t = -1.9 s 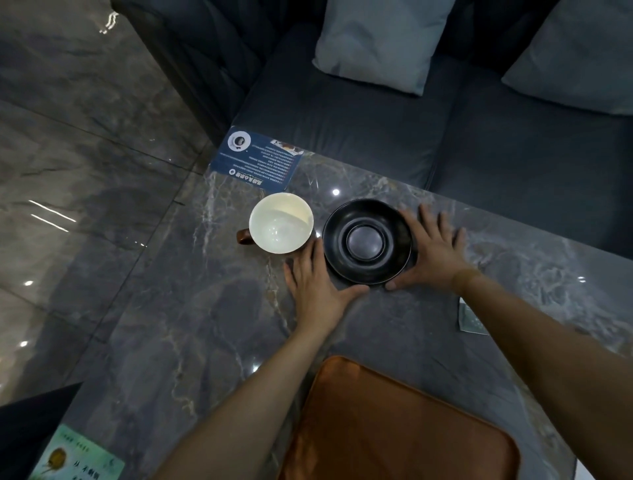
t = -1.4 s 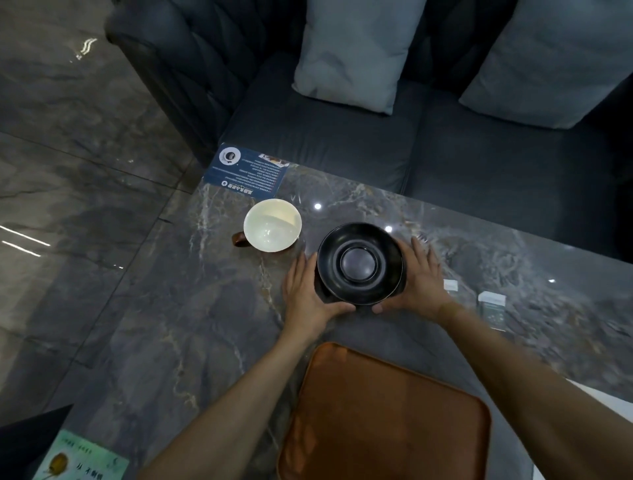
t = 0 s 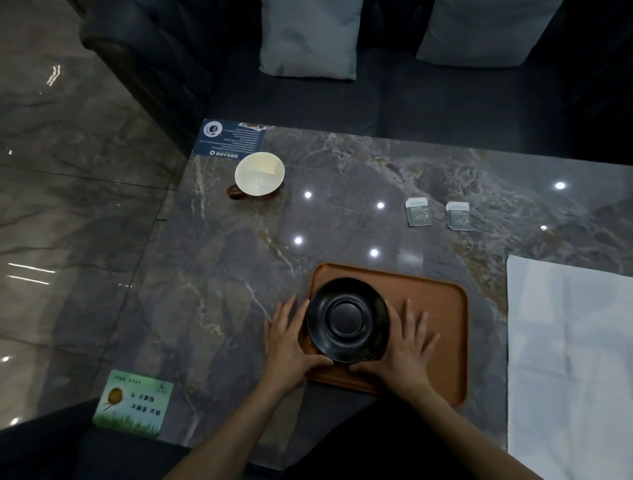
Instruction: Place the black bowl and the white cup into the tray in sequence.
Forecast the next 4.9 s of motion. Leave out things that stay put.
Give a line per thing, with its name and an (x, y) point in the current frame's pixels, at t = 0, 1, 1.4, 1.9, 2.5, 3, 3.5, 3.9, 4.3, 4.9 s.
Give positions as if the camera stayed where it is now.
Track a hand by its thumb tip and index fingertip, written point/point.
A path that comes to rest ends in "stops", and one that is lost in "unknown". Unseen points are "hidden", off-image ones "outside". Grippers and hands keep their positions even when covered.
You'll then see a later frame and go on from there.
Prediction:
black bowl: (347, 320) (343, 332) stops
white cup with brown handle: (259, 176) (259, 176) (259, 176) (259, 176) (259, 176) (260, 176) (264, 185) (283, 216) (322, 270) (348, 323)
left hand: (334, 360)/(305, 298) (324, 365)/(295, 303) (306, 370)/(292, 341) (232, 309)/(225, 303) (209, 213)/(208, 205) (230, 195)/(230, 186) (231, 201)/(236, 191) (251, 231)/(253, 218) (284, 278)/(290, 266) (306, 322)/(313, 309)
right hand: (348, 368)/(386, 302) (361, 375)/(393, 312) (398, 367)/(405, 346) (357, 302)/(363, 285) (301, 211)/(304, 186) (277, 202)/(279, 161) (266, 215)/(281, 170) (277, 244)/(299, 198) (312, 303)/(337, 251) (338, 358)/(370, 308)

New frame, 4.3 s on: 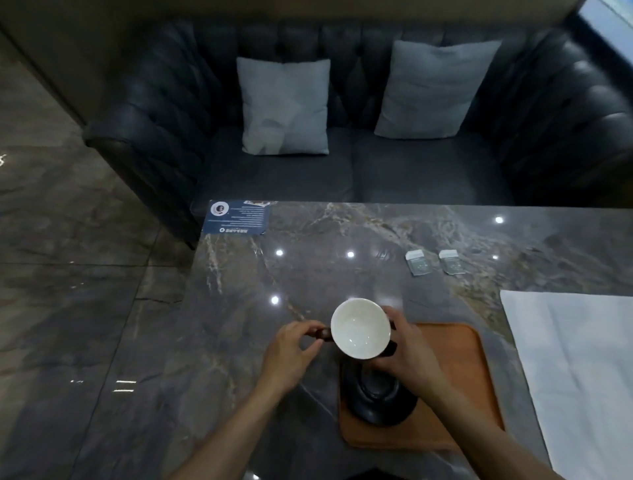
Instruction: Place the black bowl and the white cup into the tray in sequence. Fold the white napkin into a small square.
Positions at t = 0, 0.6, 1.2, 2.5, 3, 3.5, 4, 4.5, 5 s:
white cup with brown handle: (360, 329) (389, 377) stops
white napkin: (578, 381) (578, 381) (578, 381) (578, 381) (578, 381) (578, 381) (578, 381) (578, 381) (601, 415)
left hand: (321, 342)/(325, 329) (348, 384)/(351, 369) (345, 384)/(347, 369) (340, 394)/(333, 388) (401, 457)/(385, 447) outside/(521, 463) outside outside outside
right hand: (359, 363)/(372, 309) (388, 414)/(406, 358) (386, 418)/(405, 359) (403, 413)/(415, 370) (505, 430)/(498, 415) outside/(619, 469) outside outside outside

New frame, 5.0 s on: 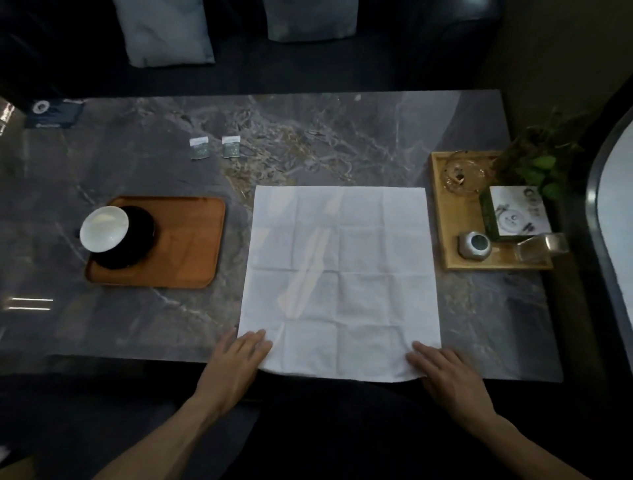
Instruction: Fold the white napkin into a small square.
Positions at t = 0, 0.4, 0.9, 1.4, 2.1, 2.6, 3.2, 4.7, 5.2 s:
white napkin: (339, 277) (340, 267) (342, 250) (342, 232) (341, 233) (340, 235) (340, 229) stops
left hand: (249, 371)/(262, 350) (252, 331)/(258, 326) (251, 258)/(258, 254) (263, 203)/(267, 205) (262, 191)/(261, 196) (261, 189)/(255, 194) (312, 208)/(307, 197) (281, 226)/(248, 211) (264, 211)/(261, 215)
right hand: (430, 396)/(416, 365) (426, 324)/(425, 325) (434, 256)/(433, 255) (434, 202)/(431, 203) (424, 188)/(423, 191) (427, 195)/(423, 195) (362, 215)/(366, 196) (393, 253)/(404, 230) (396, 261)/(407, 238)

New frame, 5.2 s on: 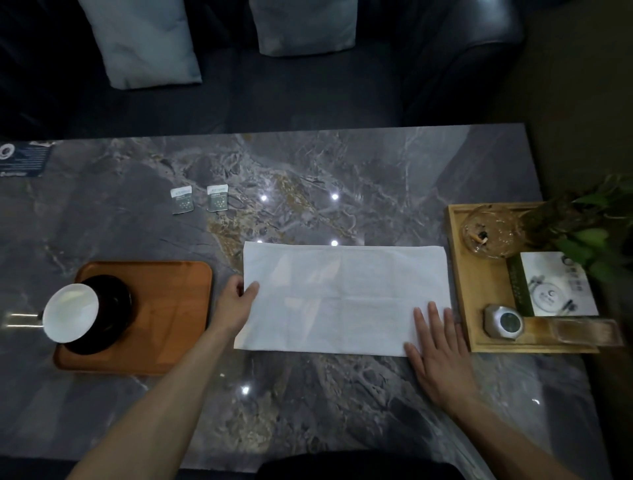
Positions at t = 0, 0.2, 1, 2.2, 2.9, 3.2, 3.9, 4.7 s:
left hand: (256, 281)/(252, 286) (241, 277)/(237, 281) (302, 265)/(298, 271) (403, 290)/(396, 290) (406, 282)/(398, 287) (410, 282)/(400, 287) (353, 299)/(355, 292) (340, 285)/(324, 254)
right hand: (411, 342)/(423, 310) (401, 342)/(412, 309) (396, 364)/(422, 324) (396, 362)/(419, 322) (396, 363)/(418, 322) (396, 364)/(418, 322) (406, 343)/(424, 312) (357, 305)/(368, 270)

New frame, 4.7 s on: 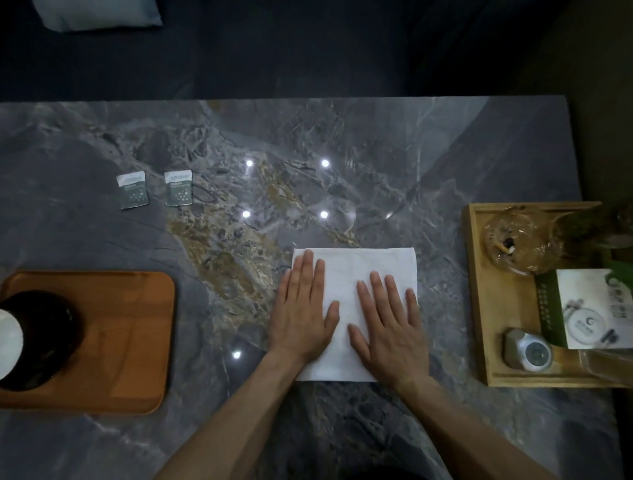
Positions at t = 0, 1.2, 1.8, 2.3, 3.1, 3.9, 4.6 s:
white napkin: (348, 309) (348, 309) (348, 309) (355, 315) (358, 351) (354, 345) (349, 344)
left hand: (333, 301)/(315, 262) (320, 340)/(303, 299) (305, 265)/(304, 242) (301, 269)/(305, 258) (293, 372)/(292, 363) (297, 381)/(293, 374) (347, 351)/(344, 318)
right hand: (353, 325)/(367, 283) (350, 342)/(360, 298) (388, 275)/(387, 239) (390, 276)/(391, 258) (417, 363)/(415, 358) (398, 401)/(404, 380) (358, 349)/(364, 314)

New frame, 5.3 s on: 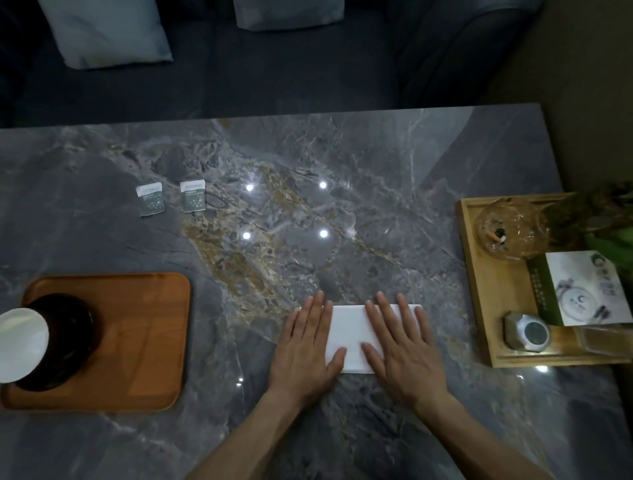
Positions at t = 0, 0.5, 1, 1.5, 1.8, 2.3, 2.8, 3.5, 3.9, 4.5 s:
white napkin: (351, 336) (351, 336) (351, 336) (351, 336) (363, 338) (360, 348) (391, 353) (382, 337) stops
left hand: (339, 346)/(321, 303) (323, 347)/(304, 304) (320, 348)/(301, 306) (321, 346)/(304, 297) (316, 350)/(300, 309) (305, 349)/(303, 337) (362, 339)/(352, 322) (413, 337)/(400, 320) (421, 343)/(397, 319) (371, 340)/(368, 311)
right hand: (367, 343)/(377, 302) (388, 344)/(400, 303) (397, 343)/(408, 304) (420, 376)/(431, 334) (424, 390)/(434, 345) (414, 392)/(427, 349) (414, 395)/(413, 353) (411, 394)/(412, 354) (413, 395)/(416, 352) (385, 342)/(382, 308)

